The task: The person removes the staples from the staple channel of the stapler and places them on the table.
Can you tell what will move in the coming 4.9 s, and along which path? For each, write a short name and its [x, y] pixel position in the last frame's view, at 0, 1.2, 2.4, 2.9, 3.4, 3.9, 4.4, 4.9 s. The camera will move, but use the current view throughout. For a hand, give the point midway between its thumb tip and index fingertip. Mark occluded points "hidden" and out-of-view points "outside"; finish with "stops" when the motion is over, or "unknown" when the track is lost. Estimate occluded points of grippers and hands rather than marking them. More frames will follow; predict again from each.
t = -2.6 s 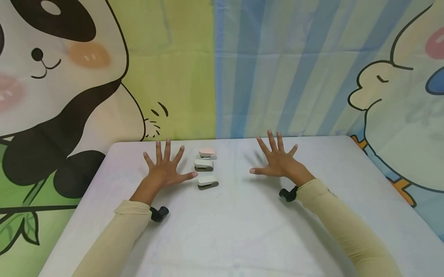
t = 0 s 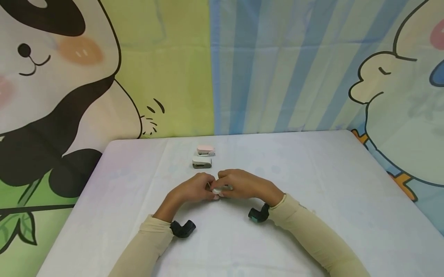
white and gray stapler: [216, 192] [227, 191] [219, 193] [219, 195] [219, 193] [220, 193] [229, 190] [230, 191]
small silver staple strip: hidden hidden hidden hidden hidden hidden [225, 166] [229, 147]
right hand: [214, 195] [239, 189] [217, 194] [216, 194] [219, 193] [221, 191] [225, 168] [229, 147]

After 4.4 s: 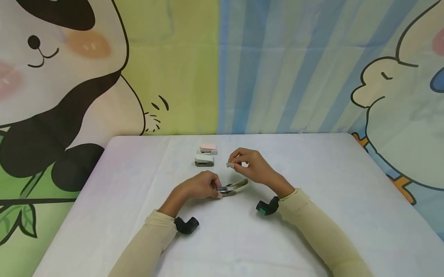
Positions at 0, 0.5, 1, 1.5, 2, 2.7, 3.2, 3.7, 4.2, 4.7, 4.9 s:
white and gray stapler: [231, 189] [233, 191] [233, 190] [233, 191] [232, 191] [236, 185] [255, 163] [267, 150] stops
small silver staple strip: [229, 165] [232, 146] stops
left hand: [219, 194] [219, 195] [219, 195] [219, 195] [219, 195] [224, 193] [246, 173] [255, 159] [255, 158] [256, 156] [255, 152]
right hand: [229, 166] [232, 146] [233, 149] [235, 151] [231, 168] [244, 180] [262, 161] [272, 147] [273, 146] [257, 134] [247, 133]

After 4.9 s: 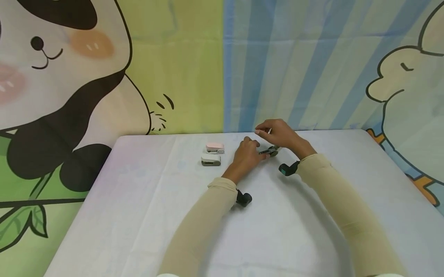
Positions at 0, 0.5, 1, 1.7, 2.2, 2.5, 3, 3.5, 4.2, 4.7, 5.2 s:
white and gray stapler: [211, 160] [211, 160] [211, 158] [213, 165] [226, 178] [229, 179] [237, 184] [241, 184] [230, 187] [230, 187] [227, 185]
left hand: [263, 151] [241, 151] [211, 155] [209, 171] [221, 183] [225, 187] stops
right hand: [255, 132] [234, 139] [213, 155] [212, 170] [226, 181] [227, 181] [245, 180] [250, 185] [231, 188] stops

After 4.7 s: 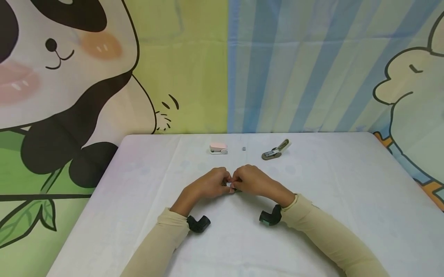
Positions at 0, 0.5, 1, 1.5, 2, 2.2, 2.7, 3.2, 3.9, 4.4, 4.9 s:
white and gray stapler: [232, 186] [228, 184] [226, 183] [233, 186] [241, 183] [241, 184] [238, 184] [239, 184] [239, 185] [252, 183] [268, 170]
small silver staple strip: hidden hidden hidden [233, 179] [241, 156] stops
left hand: [231, 190] [230, 189] [229, 188] [230, 189] [231, 189] [231, 189] [231, 189] [231, 189] [231, 189] [244, 191] [261, 180]
right hand: [231, 188] [230, 186] [228, 186] [233, 177] [242, 157] [242, 156] [244, 157] [246, 158] [245, 178] [263, 178] [281, 165]

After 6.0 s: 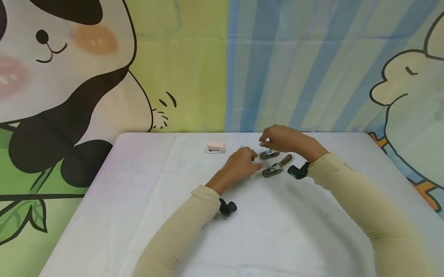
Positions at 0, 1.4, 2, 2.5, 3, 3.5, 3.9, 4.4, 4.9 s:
pink stapler: [216, 147] [216, 151] [220, 162] [229, 179] [231, 186] [233, 185] [236, 186] [239, 190] [232, 191]
left hand: [257, 161] [211, 152] [214, 167] [221, 185] [224, 193] stops
right hand: [258, 147] [214, 152] [217, 164] [227, 181] [229, 190] [233, 186] [238, 185] [243, 187] [229, 193]

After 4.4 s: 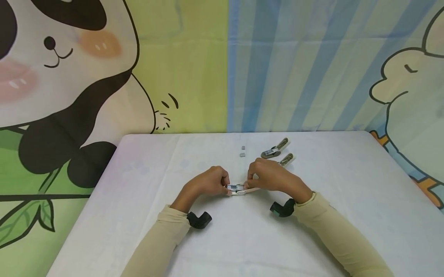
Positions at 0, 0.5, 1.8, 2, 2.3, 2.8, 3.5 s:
small silver staple strip: hidden hidden [241, 177] [246, 170] [243, 163] [244, 165] hidden
right hand: [245, 186] [231, 192] [241, 177] [246, 170] [242, 164] [242, 165] [245, 173]

